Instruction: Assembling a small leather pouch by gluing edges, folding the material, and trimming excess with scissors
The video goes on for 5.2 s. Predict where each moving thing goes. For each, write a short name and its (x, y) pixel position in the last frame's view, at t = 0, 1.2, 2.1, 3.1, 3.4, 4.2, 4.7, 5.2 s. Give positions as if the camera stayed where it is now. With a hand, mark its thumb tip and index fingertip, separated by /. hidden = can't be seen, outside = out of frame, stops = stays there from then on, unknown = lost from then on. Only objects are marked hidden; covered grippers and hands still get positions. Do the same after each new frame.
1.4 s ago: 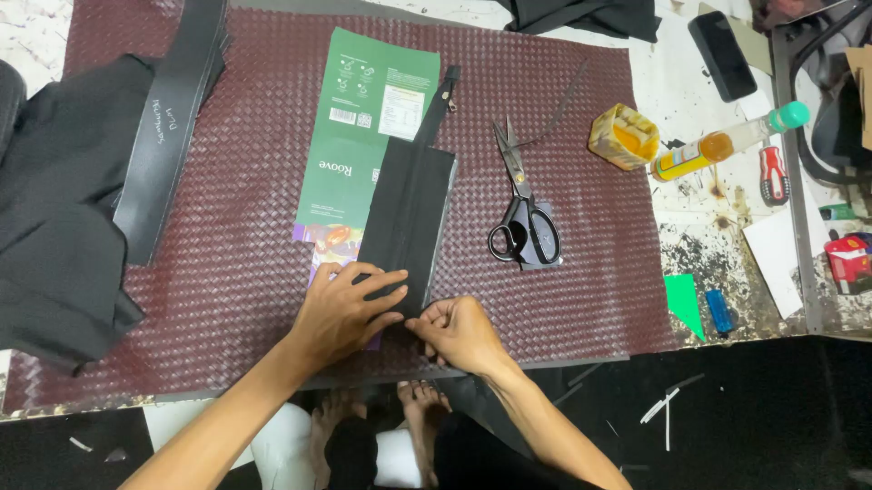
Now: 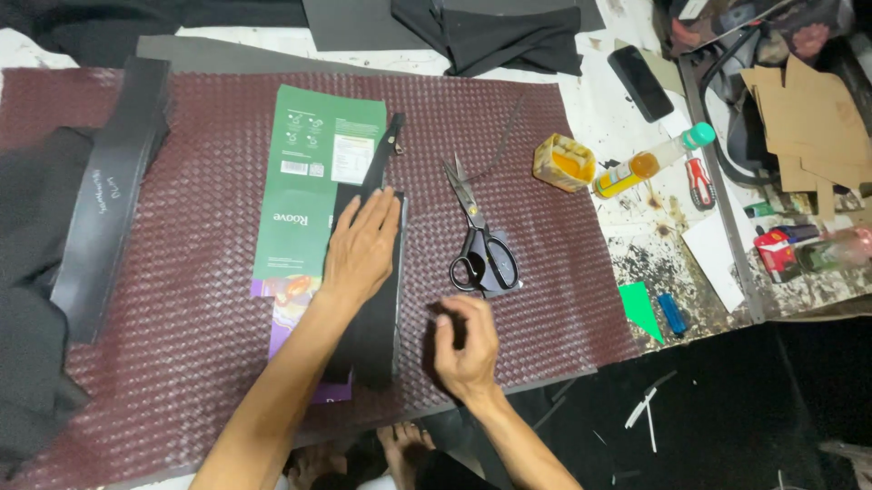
black leather zipper panel: (368, 289) (375, 283) (373, 280) (373, 280) (373, 280) (374, 268) (373, 271) (368, 274)
small tub of yellow glue: (564, 163) (525, 175) stops
white glue brush: hidden hidden (533, 261) (568, 322) (608, 287) (555, 174) (551, 206) (551, 204)
small grey leather scrap: (499, 264) (499, 264) (499, 264) (520, 292) (508, 277) stops
left hand: (392, 230)/(396, 202) (410, 233)/(410, 197) (413, 269)/(400, 229) (509, 293)/(526, 285) (475, 317)/(524, 268) (411, 298)/(382, 278) (394, 293)/(386, 275) (379, 220)/(390, 166)
right hand: (440, 316)/(442, 302) (542, 189)/(572, 177) (530, 274)/(531, 266) (573, 328)/(571, 317) (608, 296)/(618, 279) (558, 172)/(556, 172) (559, 198)/(559, 204) (569, 194)/(561, 197)

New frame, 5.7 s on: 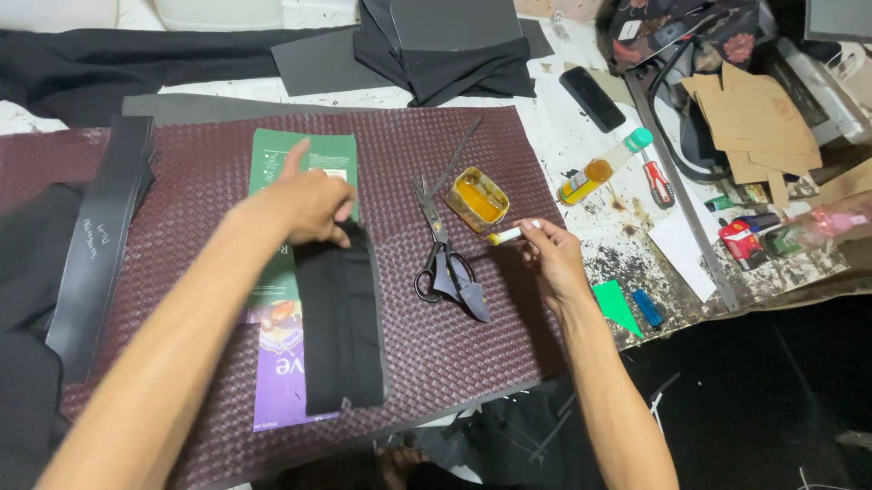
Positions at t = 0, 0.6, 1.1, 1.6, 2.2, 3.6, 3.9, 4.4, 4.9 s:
black leather zipper panel: (339, 318) (342, 310) (354, 316) (328, 316) (327, 304) (343, 307) (334, 298) (311, 286) (335, 298)
white glue brush: (512, 233) (508, 235) (499, 233) (476, 248) (421, 314) (415, 335) (409, 339) (410, 342) (393, 320)
left hand: (345, 250)/(333, 223) (300, 382)/(299, 380) (329, 347)/(302, 298) (363, 375)/(334, 320) (327, 334)/(327, 320) (347, 340)/(346, 318) (328, 327)/(333, 290) (305, 303)/(314, 299) (354, 325)/(348, 308)
right hand: (526, 222)/(518, 224) (518, 233)/(512, 228) (509, 231)/(501, 228) (487, 241)/(480, 240) (424, 291)/(414, 302) (409, 315)/(400, 314) (405, 319)/(395, 320) (405, 321)/(395, 323) (390, 297)/(386, 311)

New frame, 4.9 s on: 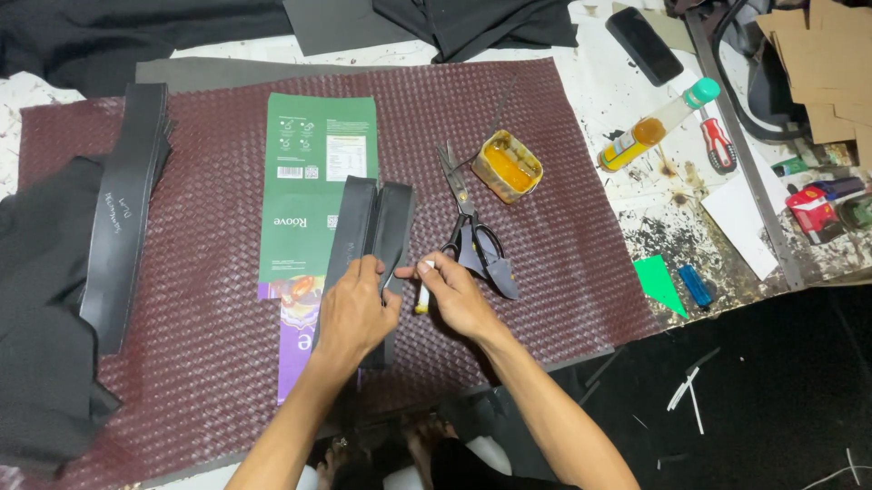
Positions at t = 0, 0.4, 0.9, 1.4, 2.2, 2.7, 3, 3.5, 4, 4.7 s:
black leather zipper panel: (365, 265) (366, 266) (368, 276) (363, 279) (354, 300) (351, 303) (354, 302) (348, 304) (352, 303) (353, 298)
white glue brush: (425, 289) (427, 273) (431, 270) (423, 273) (409, 260) (410, 257) (411, 274) (409, 217) (389, 245) (417, 312)
left hand: (385, 293)/(378, 276) (388, 283)/(381, 260) (388, 283)/(377, 267) (387, 266)/(377, 267) (385, 268)/(370, 260) (363, 260)/(354, 267) (366, 261)/(356, 270) (362, 260)/(356, 269) (363, 260)/(360, 266) (362, 257)/(360, 263)
right hand: (422, 265)/(417, 279) (422, 248)/(417, 264) (425, 244)/(417, 260) (415, 254)/(412, 269) (404, 257)/(403, 269) (401, 253)/(402, 268) (407, 251)/(400, 267) (419, 206)/(414, 209) (392, 237)/(390, 238) (419, 296)/(413, 298)

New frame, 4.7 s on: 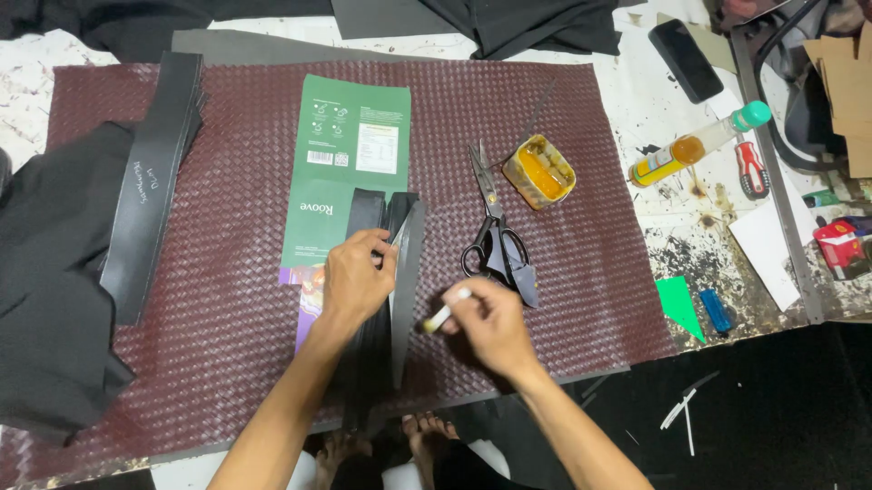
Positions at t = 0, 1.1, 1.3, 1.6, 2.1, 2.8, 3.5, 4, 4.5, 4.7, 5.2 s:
black leather zipper panel: (379, 291) (367, 250) (364, 238) (366, 236) (367, 236) (363, 232) (363, 234) (363, 237) (365, 239) (368, 240) (309, 280)
white glue brush: (446, 312) (560, 198) (473, 222) (414, 235) (404, 276) (414, 169) (395, 202) (489, 232) (575, 260) stops
left hand: (390, 251)/(388, 257) (390, 251)/(395, 220) (388, 245)/(382, 240) (377, 251)/(378, 235) (374, 249)/(374, 233) (375, 250)/(375, 233) (375, 250)/(375, 233) (381, 251)/(375, 239) (357, 247)/(320, 203) (356, 239)/(336, 219) (299, 299)/(294, 284)
right hand: (448, 296)/(442, 298) (575, 187)/(576, 184) (488, 215)/(489, 209) (421, 228)/(421, 224) (403, 276)/(404, 270) (419, 170)/(418, 158) (399, 203)/(392, 193) (497, 224)/(497, 213) (586, 267)/(601, 258) (529, 283)/(533, 269) (482, 303)/(486, 264)

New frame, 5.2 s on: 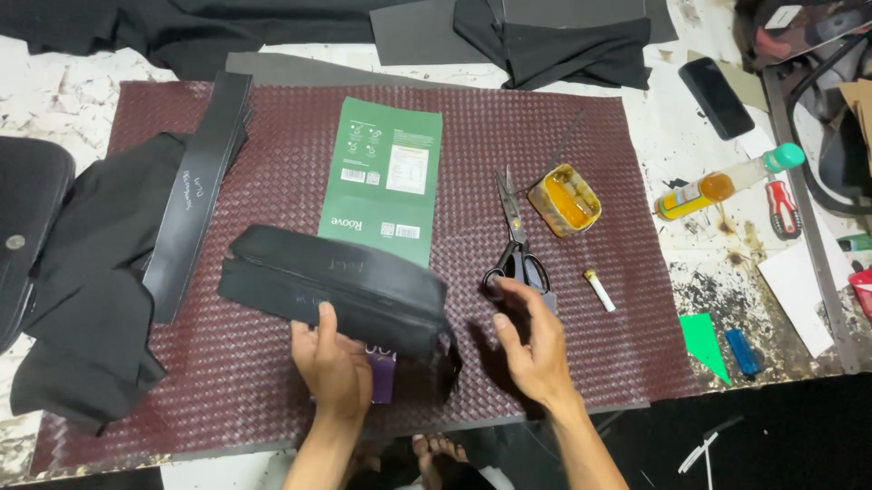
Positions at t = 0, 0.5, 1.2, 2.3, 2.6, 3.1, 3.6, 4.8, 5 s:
black leather zipper panel: (334, 291) (349, 302) (361, 303) (366, 294) (393, 301) (396, 301) (394, 298) (378, 293) (361, 286)
left hand: (324, 308)/(320, 295) (365, 342)/(377, 340) (367, 349)/(365, 310) (349, 349)/(349, 301) (348, 361)/(342, 316) (321, 358)/(323, 312) (336, 347)/(328, 291) (365, 338)/(364, 280) (384, 333)/(382, 273)
right hand: (497, 321)/(502, 284) (522, 286)/(538, 250) (416, 334)/(401, 305) (384, 341)/(376, 291) (373, 340)/(353, 310) (370, 342)/(337, 312) (364, 342)/(343, 296) (400, 334)/(388, 278) (410, 337)/(397, 286)

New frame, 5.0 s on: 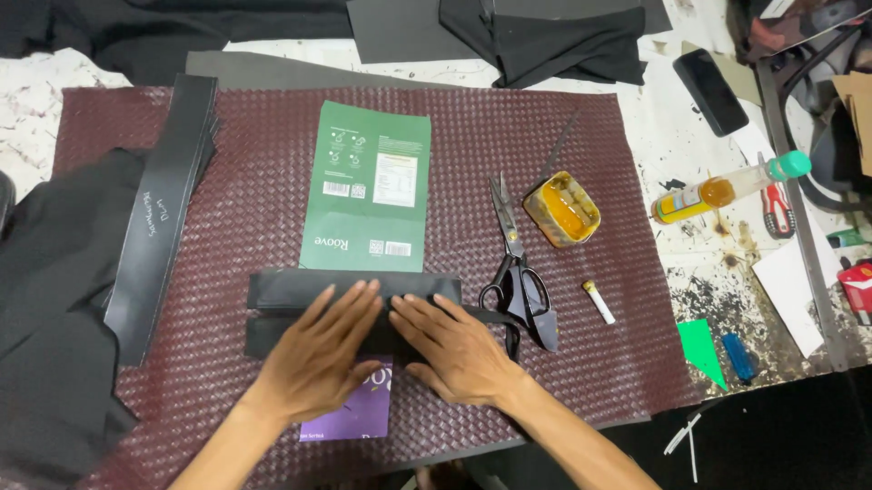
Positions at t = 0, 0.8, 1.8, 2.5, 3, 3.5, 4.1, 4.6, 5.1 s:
black leather zipper panel: (354, 314) (349, 313) (346, 316) (348, 311) (372, 317) (406, 323) (406, 324) (409, 323) (404, 329)
left hand: (380, 366)/(377, 299) (409, 357)/(402, 294) (441, 361)/(434, 299) (412, 350)/(398, 286) (390, 352)/(374, 296) (370, 367)/(347, 313) (332, 374)/(310, 328) (346, 364)/(320, 324) (383, 377)/(356, 323)
right hand: (409, 370)/(394, 313) (419, 351)/(426, 292) (434, 361)/(441, 297) (431, 354)/(435, 293) (407, 353)/(400, 297) (385, 356)/(376, 309) (381, 363)/(371, 314) (348, 366)/(343, 322) (406, 363)/(397, 322)

